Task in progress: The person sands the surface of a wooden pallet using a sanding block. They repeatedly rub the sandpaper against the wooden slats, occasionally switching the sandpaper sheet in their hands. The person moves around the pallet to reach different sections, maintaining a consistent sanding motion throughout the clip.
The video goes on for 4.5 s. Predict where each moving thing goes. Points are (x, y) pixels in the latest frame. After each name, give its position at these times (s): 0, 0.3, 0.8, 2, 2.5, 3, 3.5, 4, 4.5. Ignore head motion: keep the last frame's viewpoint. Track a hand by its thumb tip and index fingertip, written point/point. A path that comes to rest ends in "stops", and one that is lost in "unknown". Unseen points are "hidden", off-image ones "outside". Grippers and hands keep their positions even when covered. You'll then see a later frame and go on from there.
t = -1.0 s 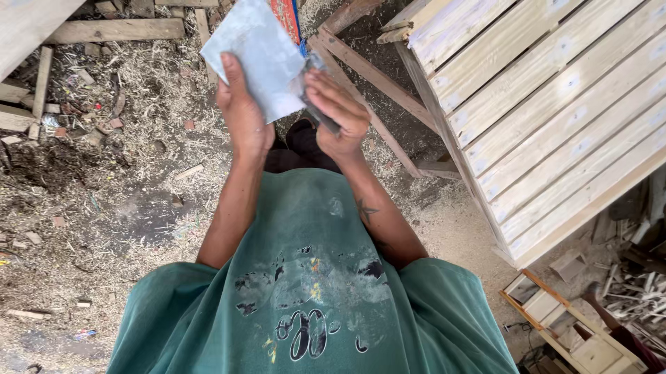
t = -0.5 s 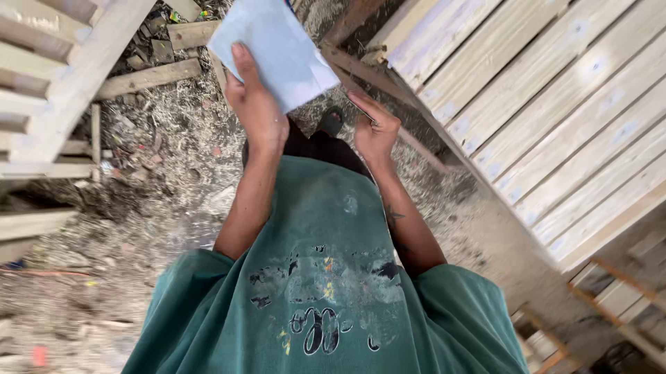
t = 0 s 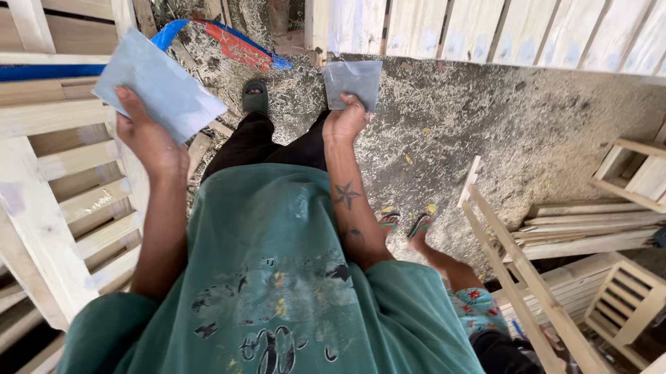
large gray-blue square sheet: (158, 87) (128, 65) (137, 74) (160, 82) (169, 78) (172, 83) (209, 39) (273, 52) outside
small gray scraper blade: (352, 83) (349, 77) (343, 74) (371, 66) (384, 72) (398, 87) (351, 70) (321, 80) (348, 105)
left hand: (119, 93)/(137, 79) (79, 67)/(103, 53) (91, 66)/(115, 58) (123, 75)/(142, 72) (130, 73)/(147, 69) (134, 75)/(152, 68) (166, 30)/(196, 29) (244, 44)/(260, 60) outside
right hand: (344, 99)/(354, 97) (338, 88)/(347, 81) (329, 87)/(352, 74) (355, 80)/(348, 80) (365, 78)/(358, 80) (375, 90)/(376, 93) (367, 81)/(343, 56) (312, 91)/(303, 76) (365, 108)/(349, 90)

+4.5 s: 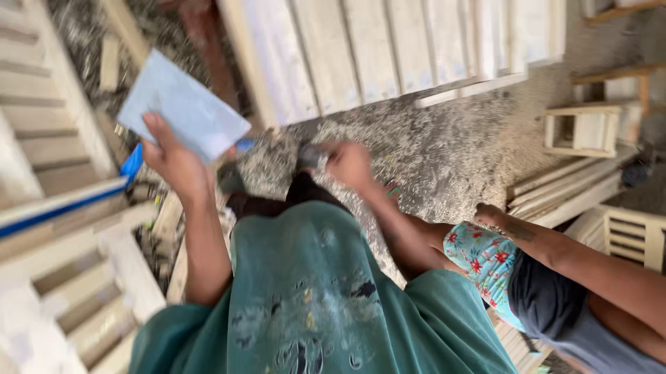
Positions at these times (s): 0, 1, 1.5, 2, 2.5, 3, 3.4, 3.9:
large gray-blue square sheet: (183, 107) (154, 165) (182, 165) (320, 134) (493, 167) (575, 111) (620, 62) (654, 8)
small gray scraper blade: (312, 156) (315, 87) (303, 134) (368, 185) (515, 212) (593, 145) (625, 107) outside
left hand: (150, 119)/(165, 104) (120, 177)/(133, 165) (153, 169)/(166, 161) (301, 142)/(313, 127) (482, 163)/(477, 174) (566, 106)/(562, 119) (614, 57)/(608, 62) (655, 4)/(643, 12)
right hand: (327, 153)/(309, 144) (325, 98)/(308, 87) (310, 140)/(301, 133) (351, 198)/(360, 190) (504, 209)/(512, 207) (587, 144)/(593, 141) (626, 102)/(628, 93) outside

